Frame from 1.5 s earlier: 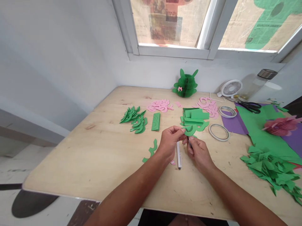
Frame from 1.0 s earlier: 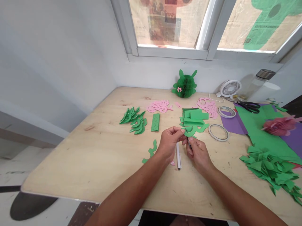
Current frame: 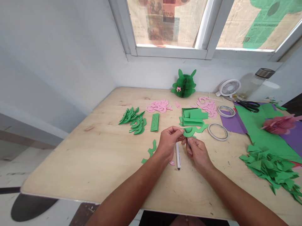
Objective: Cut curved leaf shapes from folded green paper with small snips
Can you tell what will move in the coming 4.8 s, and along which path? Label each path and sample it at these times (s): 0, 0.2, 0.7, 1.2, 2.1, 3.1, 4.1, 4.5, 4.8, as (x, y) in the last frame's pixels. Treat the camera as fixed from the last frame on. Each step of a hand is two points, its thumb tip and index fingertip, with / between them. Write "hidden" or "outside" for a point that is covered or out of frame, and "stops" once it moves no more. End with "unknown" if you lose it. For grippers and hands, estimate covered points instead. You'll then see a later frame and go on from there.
small metal snips: (188, 143) (188, 142) (188, 142) (188, 141) (188, 141) (189, 136) (208, 134) (207, 133) (210, 132)
left hand: (186, 129)/(182, 133) (187, 129)/(182, 134) (186, 130)/(182, 134) (187, 130)/(183, 134) (187, 130)/(183, 134) (186, 130)/(182, 132) (186, 130)/(183, 133) (192, 136)/(188, 138) (190, 136)/(186, 138)
right hand: (188, 137)/(184, 145) (188, 136)/(184, 145) (188, 137)/(185, 145) (188, 136)/(185, 145) (189, 136)/(185, 144) (191, 134)/(186, 143) (199, 131)/(205, 140) (198, 132)/(203, 139) (205, 129)/(201, 132)

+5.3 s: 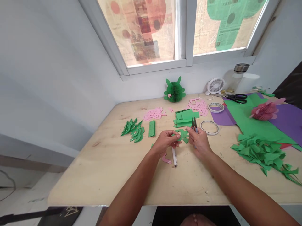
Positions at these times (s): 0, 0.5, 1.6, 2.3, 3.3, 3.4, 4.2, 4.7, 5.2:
small metal snips: (194, 127) (192, 127) (187, 132) (183, 132) stops
folded green paper cutout: (182, 134) (152, 143) hidden hidden (120, 146) (120, 145) (119, 146) stops
green paper offcut: (186, 136) (183, 138) (180, 138) (176, 136) stops
left hand: (182, 136)/(179, 139) (156, 146)/(152, 149) (130, 150)/(133, 148) (122, 133)/(123, 130) (122, 134)/(121, 132) (121, 132)/(122, 132) (119, 141)/(120, 135) (121, 133)/(123, 135) (118, 133)/(119, 136)
right hand: (186, 127)/(191, 132) (188, 127)/(186, 131) (182, 135)/(180, 135) (179, 135)/(179, 136) stops

